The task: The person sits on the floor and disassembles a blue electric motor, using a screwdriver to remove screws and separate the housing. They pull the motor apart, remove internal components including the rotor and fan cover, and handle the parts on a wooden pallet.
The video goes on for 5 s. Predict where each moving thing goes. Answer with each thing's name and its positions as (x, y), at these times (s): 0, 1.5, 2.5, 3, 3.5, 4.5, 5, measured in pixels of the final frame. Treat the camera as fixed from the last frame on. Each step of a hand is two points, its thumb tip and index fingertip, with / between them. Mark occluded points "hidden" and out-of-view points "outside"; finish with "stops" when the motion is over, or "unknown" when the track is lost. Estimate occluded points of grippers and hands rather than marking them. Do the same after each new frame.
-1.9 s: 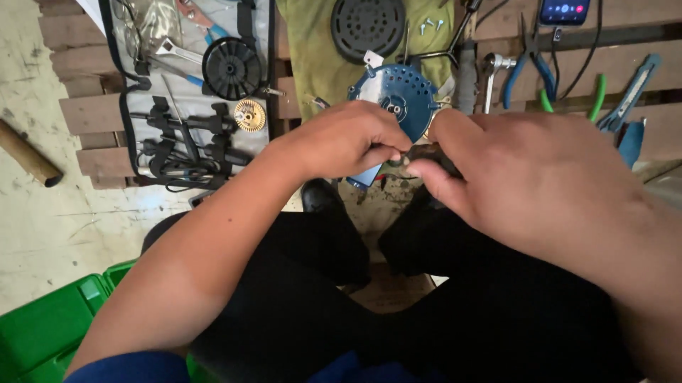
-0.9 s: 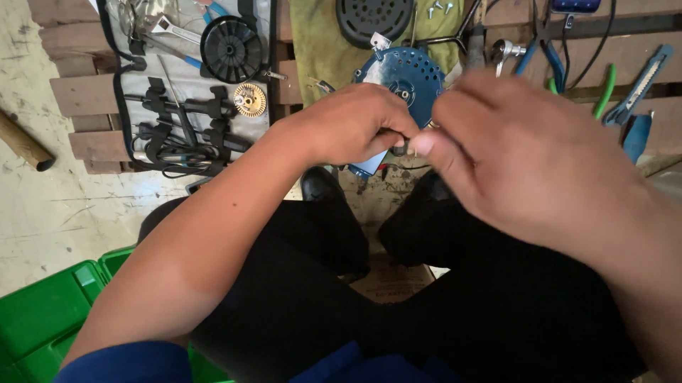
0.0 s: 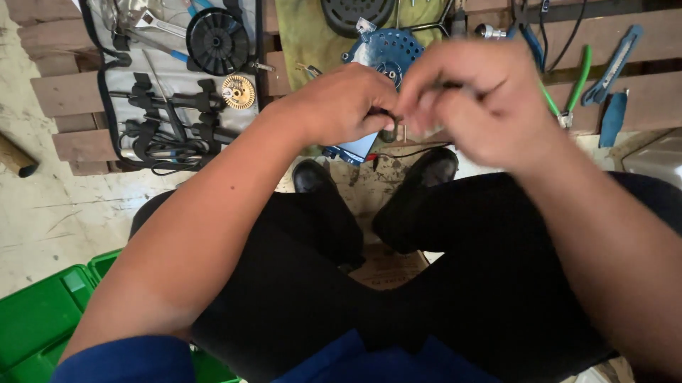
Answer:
dark-handled screwdriver: (442, 94) (440, 117) (431, 123) (430, 130) (428, 132) (429, 149) (428, 149)
left hand: (380, 124)/(374, 118) (378, 123)/(389, 124) (374, 126)/(388, 126) (373, 123)/(392, 122) (374, 124)/(379, 122) (376, 132)/(388, 127) (373, 132)/(389, 127)
right hand: (449, 101)/(408, 106) (410, 113)/(450, 101) (400, 125)/(445, 117) (404, 136)/(435, 118) (406, 133)/(433, 114) (402, 157)/(427, 127) (401, 156)/(425, 127)

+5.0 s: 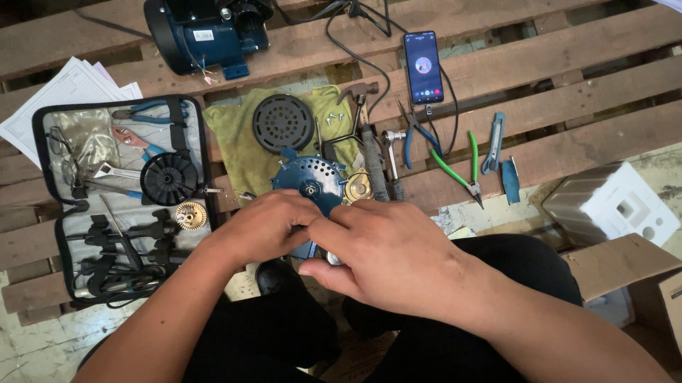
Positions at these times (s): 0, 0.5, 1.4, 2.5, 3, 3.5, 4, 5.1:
dark-handled screwdriver: (330, 255) (329, 256) (328, 255) (328, 256) (328, 257) (328, 258) (330, 259) (325, 229)
right hand: (311, 265)/(325, 239) (309, 266)/(325, 240) (309, 266)/(325, 240) (309, 266)/(323, 240) (309, 267)/(326, 241) (309, 268)/(325, 242) (324, 266)/(319, 243) (343, 254)/(317, 249)

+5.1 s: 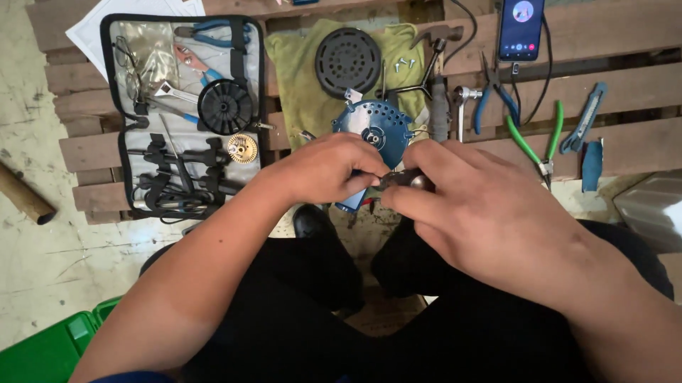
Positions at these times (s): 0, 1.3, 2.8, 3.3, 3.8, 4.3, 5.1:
dark-handled screwdriver: (405, 181) (406, 195) (399, 203) (408, 193) (407, 190) (406, 207) (412, 199)
left hand: (364, 183)/(383, 179) (369, 186)/(382, 183) (369, 192)/(381, 190) (361, 186)/(363, 193) (361, 185)/(380, 192) (367, 189)/(372, 190) (367, 187)/(380, 186)
right hand: (420, 213)/(394, 202) (419, 213)/(400, 177) (410, 233)/(393, 200) (397, 208)/(413, 176) (398, 206)/(410, 172) (422, 225)/(386, 197) (441, 230)/(405, 231)

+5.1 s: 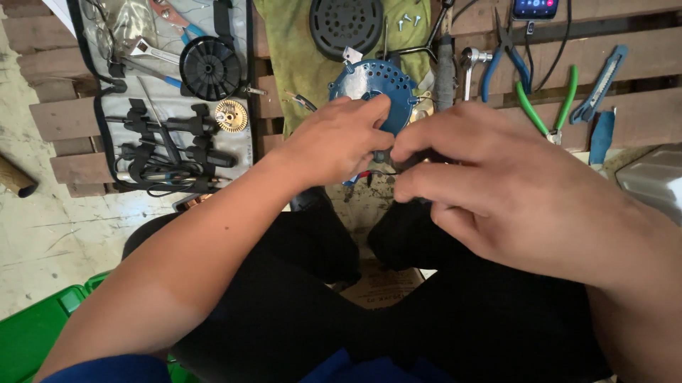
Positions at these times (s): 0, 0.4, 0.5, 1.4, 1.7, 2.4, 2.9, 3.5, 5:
dark-handled screwdriver: (418, 162) (412, 180) (412, 177) (396, 163) (420, 175) (423, 192) (433, 191) hidden (434, 181)
left hand: (366, 151)/(380, 150) (371, 156)/(378, 155) (373, 152)/(377, 158) (367, 159)/(379, 151) (366, 155)/(380, 150) (375, 157)/(376, 157) (371, 155)/(369, 159) (375, 156)/(377, 154) (375, 156)/(379, 155)
right hand: (449, 197)/(409, 198) (435, 210)/(426, 221) (436, 215)/(402, 217) (439, 217)/(409, 215) (444, 223)/(414, 214) (427, 232)/(425, 220) (428, 210)/(426, 187) (448, 232)/(425, 196) (441, 233)/(426, 203)

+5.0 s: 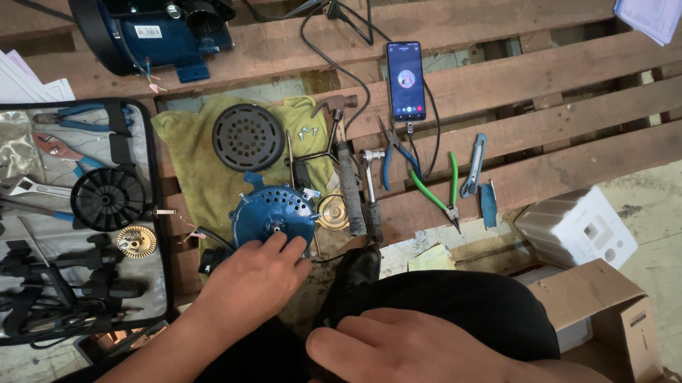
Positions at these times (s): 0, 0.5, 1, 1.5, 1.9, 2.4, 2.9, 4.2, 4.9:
right hand: outside/(322, 352) outside/(324, 357) (337, 381)/(323, 356) outside/(323, 355) outside/(321, 354) outside/(325, 354) (339, 382)/(326, 353) (336, 371)/(328, 352) (325, 382)/(327, 353)

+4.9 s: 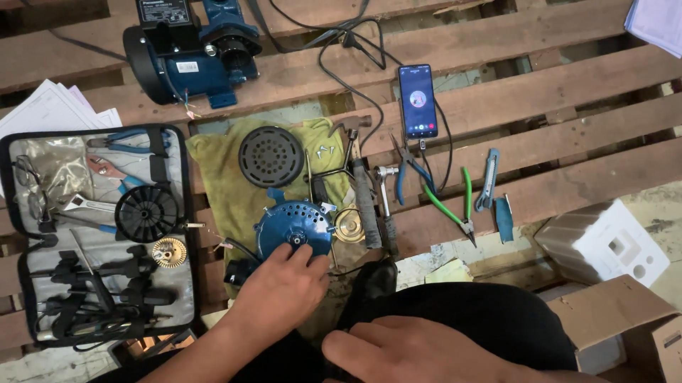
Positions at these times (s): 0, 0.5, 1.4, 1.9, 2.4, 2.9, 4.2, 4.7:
dark-handled screwdriver: hidden hidden hidden hidden hidden (374, 287) (327, 278) (326, 276)
left hand: (310, 281)/(307, 281) (311, 278)/(311, 275) (316, 276)/(316, 270) (316, 276)/(316, 270) (320, 275)/(318, 271) (279, 267)/(290, 258) (264, 236)/(269, 235) (265, 235)/(270, 234)
right hand: outside/(343, 358) outside/(348, 362) (352, 369)/(337, 342) (356, 372)/(349, 349) (364, 370)/(350, 347) (387, 313)/(358, 274) (361, 290)/(334, 270) (360, 290)/(332, 275)

